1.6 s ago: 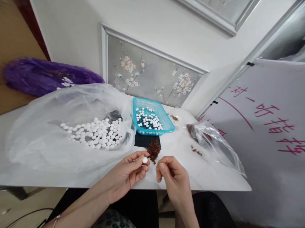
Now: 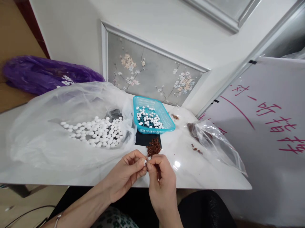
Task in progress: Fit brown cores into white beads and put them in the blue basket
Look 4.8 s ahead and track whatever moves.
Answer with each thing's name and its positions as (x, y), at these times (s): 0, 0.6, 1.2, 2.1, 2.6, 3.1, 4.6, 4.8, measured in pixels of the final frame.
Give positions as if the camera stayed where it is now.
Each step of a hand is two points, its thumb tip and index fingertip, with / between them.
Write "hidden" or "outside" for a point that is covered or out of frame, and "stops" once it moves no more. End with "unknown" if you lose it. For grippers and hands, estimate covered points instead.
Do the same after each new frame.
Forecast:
left hand: (147, 160)/(144, 163) (147, 159)/(147, 158) (149, 165)/(148, 158) (96, 141)/(99, 140) (100, 134)/(105, 134) (144, 159)/(145, 160) (147, 159)/(147, 159) (147, 162)/(145, 156)
right hand: (152, 164)/(149, 169) (153, 161)/(146, 156) (150, 168)/(141, 167) (165, 125)/(165, 121) (160, 162)/(156, 165) (157, 164)/(156, 167) (150, 164)/(143, 158) (148, 168)/(139, 161)

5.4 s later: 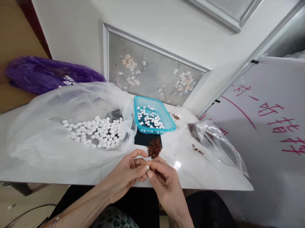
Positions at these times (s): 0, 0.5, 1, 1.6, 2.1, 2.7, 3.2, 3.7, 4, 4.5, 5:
white bead: (147, 167) (162, 143) hidden hidden hidden hidden hidden hidden hidden hidden hidden
small brown core: hidden hidden hidden hidden (157, 160) (151, 162) (150, 163) (148, 164) (148, 164) hidden hidden
left hand: (149, 166)/(147, 158) (136, 157)/(139, 150) (109, 140)/(114, 143) (148, 159)/(151, 158) (145, 154)/(148, 158) (147, 158)/(148, 161) (147, 159)/(149, 161) (147, 159)/(147, 162) (147, 160)/(146, 162) stops
right hand: (148, 169)/(139, 164) (163, 146)/(160, 144) (165, 131)/(163, 131) (161, 159)/(156, 161) (161, 160)/(161, 163) (152, 165)/(154, 164) (153, 163)/(152, 165) (152, 163)/(151, 168) (153, 163)/(151, 170) (152, 163)/(150, 170) (151, 163)/(150, 166)

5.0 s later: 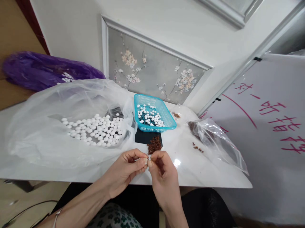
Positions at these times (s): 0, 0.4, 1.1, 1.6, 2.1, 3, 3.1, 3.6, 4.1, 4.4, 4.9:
left hand: (148, 160)/(145, 160) (149, 161)/(147, 153) (151, 162)/(148, 154) (121, 136)/(126, 137) (122, 133)/(128, 135) (147, 157)/(150, 159) (147, 156)/(149, 159) (146, 155)/(146, 162) (146, 157)/(145, 162) (146, 157)/(147, 161) (147, 158)/(148, 154)
right hand: (151, 161)/(151, 164) (151, 166)/(143, 159) (151, 166)/(143, 162) (167, 121)/(167, 115) (157, 157)/(152, 159) (157, 160)/(155, 161) (157, 160)/(155, 161) (154, 160)/(152, 166) (152, 161)/(150, 167) (150, 160)/(149, 159) (150, 167)/(143, 156)

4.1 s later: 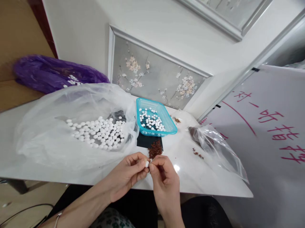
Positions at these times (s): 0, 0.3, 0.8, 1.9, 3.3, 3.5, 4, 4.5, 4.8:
small brown core: hidden hidden hidden hidden hidden hidden (160, 162) (153, 165) (153, 165)
left hand: (148, 160)/(147, 165) (148, 160)/(148, 164) (149, 162)/(150, 158) (150, 165)/(149, 163) unknown
right hand: (153, 165)/(152, 170) (151, 164)/(151, 163) (151, 170)/(145, 159) (150, 169)/(143, 160) (161, 159)/(156, 160) (163, 158)/(161, 160) (162, 163)/(160, 159) (154, 167)/(156, 167) (155, 167)/(154, 168)

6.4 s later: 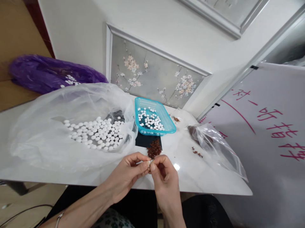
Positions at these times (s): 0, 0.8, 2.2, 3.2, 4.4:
white bead: hidden hidden hidden (140, 156) (146, 165)
left hand: (151, 163)/(149, 163) (151, 166)/(148, 156) (125, 151)/(129, 148) (142, 157)/(144, 153) (147, 163)/(147, 165)
right hand: (153, 162)/(153, 167) (152, 170)/(144, 165) (161, 127)/(160, 128) (161, 158)/(158, 160) (155, 167)/(154, 174)

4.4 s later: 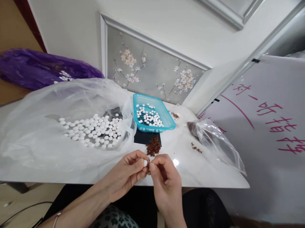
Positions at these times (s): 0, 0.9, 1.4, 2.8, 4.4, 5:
left hand: (145, 161)/(146, 162) (147, 161)/(149, 158) (147, 164)/(146, 156) (146, 160)/(149, 160) (90, 147)/(97, 149) (129, 158)/(130, 150)
right hand: (154, 164)/(152, 172) (151, 167)/(146, 156) (148, 169)/(139, 159) (148, 169)/(144, 164) (108, 173)/(97, 165) (157, 156)/(151, 156)

